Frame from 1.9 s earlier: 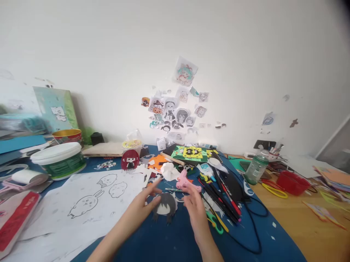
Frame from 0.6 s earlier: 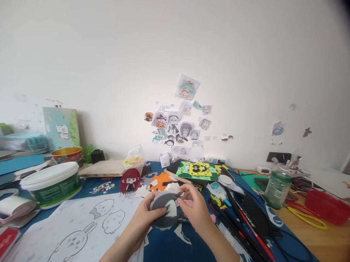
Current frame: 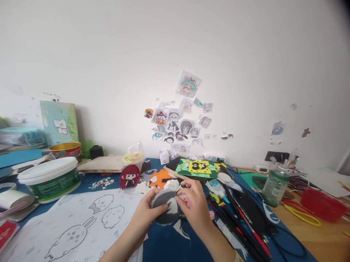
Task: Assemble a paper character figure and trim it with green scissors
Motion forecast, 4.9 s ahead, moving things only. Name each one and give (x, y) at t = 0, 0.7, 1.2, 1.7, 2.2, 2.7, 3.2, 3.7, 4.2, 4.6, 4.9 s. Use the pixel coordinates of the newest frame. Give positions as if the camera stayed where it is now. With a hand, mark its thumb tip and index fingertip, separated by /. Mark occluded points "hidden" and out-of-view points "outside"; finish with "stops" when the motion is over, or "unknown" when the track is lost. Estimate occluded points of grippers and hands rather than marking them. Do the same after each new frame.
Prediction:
gray-haired paper character head: (166, 207) (166, 204) (166, 211) (166, 217) (163, 224) stops
left hand: (171, 202)/(166, 197) (168, 206)/(165, 200) (170, 208)/(168, 200) (170, 212)/(170, 203) (163, 190)/(165, 196) (173, 201)/(170, 211) (170, 207)/(162, 218) (169, 207)/(170, 214) (169, 209)/(169, 219) (169, 212)/(168, 224) (166, 206)/(164, 216)
right hand: (179, 195)/(178, 196) (179, 196)/(178, 197) (183, 198)/(181, 199) (192, 192)/(190, 194) (191, 185)/(194, 195) (171, 202)/(169, 207) (168, 211)/(168, 207) (172, 207)/(172, 211) (168, 215)/(171, 216) stops

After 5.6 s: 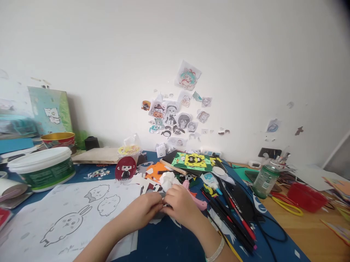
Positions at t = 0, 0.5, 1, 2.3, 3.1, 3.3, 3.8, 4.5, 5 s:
gray-haired paper character head: (159, 212) (159, 212) (158, 211) (158, 197) (155, 202) (153, 205) (152, 211) stops
left hand: (162, 203)/(159, 213) (158, 194)/(153, 205) (161, 198)/(158, 203) (152, 191)/(149, 187) (152, 189)/(155, 182) (150, 189)/(153, 186) (161, 198)/(157, 201) (158, 190)/(159, 194) (158, 189)/(158, 194)
right hand: (158, 209)/(167, 208) (161, 203)/(166, 207) (160, 221)/(163, 209) (163, 200)/(167, 205) (167, 194)/(167, 198) (168, 192)/(170, 200) (164, 195)/(167, 204) (163, 195)/(155, 189) (161, 200)/(154, 190)

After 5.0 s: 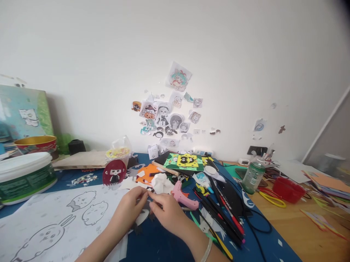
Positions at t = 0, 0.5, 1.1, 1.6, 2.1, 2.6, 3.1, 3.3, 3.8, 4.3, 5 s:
left hand: (149, 193)/(149, 197) (146, 189)/(142, 201) (149, 193)/(144, 204) (145, 188)/(141, 201) (149, 192)/(149, 200) (148, 194)/(144, 202) (151, 192)/(148, 201) (150, 193)/(148, 201) (148, 193)/(147, 201) (151, 193)/(148, 203) (144, 208)/(144, 203)
right hand: (152, 203)/(144, 194) (153, 201)/(147, 193) (154, 203)/(146, 194) (156, 196)/(149, 192) (154, 203)/(147, 193) (154, 203)/(146, 193) (156, 200)/(148, 192) (155, 203)/(147, 193) (155, 200)/(148, 194) (159, 196)/(162, 205) (159, 194)/(164, 204)

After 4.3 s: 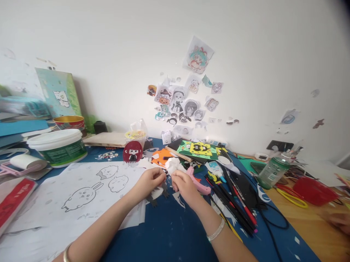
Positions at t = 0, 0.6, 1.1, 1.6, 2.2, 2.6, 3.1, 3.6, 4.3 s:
gray-haired paper character head: (157, 193) (157, 192) (158, 182) (159, 182) (159, 182) (159, 180) (162, 180) stops
left hand: (166, 173)/(163, 181) (159, 185)/(158, 181) (162, 171)/(159, 166) (163, 172)/(161, 168) stops
right hand: (173, 177)/(176, 184) (173, 175)/(177, 184) (176, 171)/(177, 180) (175, 175)/(172, 179) (179, 174)/(179, 183) (178, 173)/(175, 177) (175, 173)/(175, 177) (180, 173)/(176, 177) (176, 173)/(173, 178)

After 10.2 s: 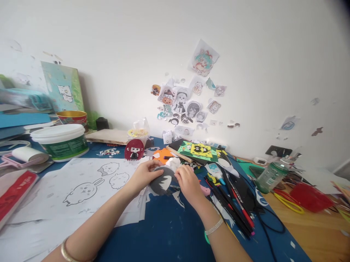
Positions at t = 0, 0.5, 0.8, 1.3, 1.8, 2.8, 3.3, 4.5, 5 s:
left hand: (165, 169)/(163, 167) (164, 169)/(163, 167) (165, 169)/(163, 167) (165, 168)/(163, 167) (165, 169)/(163, 167) (165, 169)/(164, 167) (165, 170)/(165, 168) (168, 170)/(166, 175) (168, 171)/(165, 177)
right hand: (177, 172)/(176, 178) (175, 173)/(176, 177) (177, 172)/(175, 175) (176, 173)/(174, 175) (179, 172)/(177, 177) (176, 172)/(178, 179) (176, 173)/(178, 182) (188, 164)/(182, 165) (206, 158)/(204, 158)

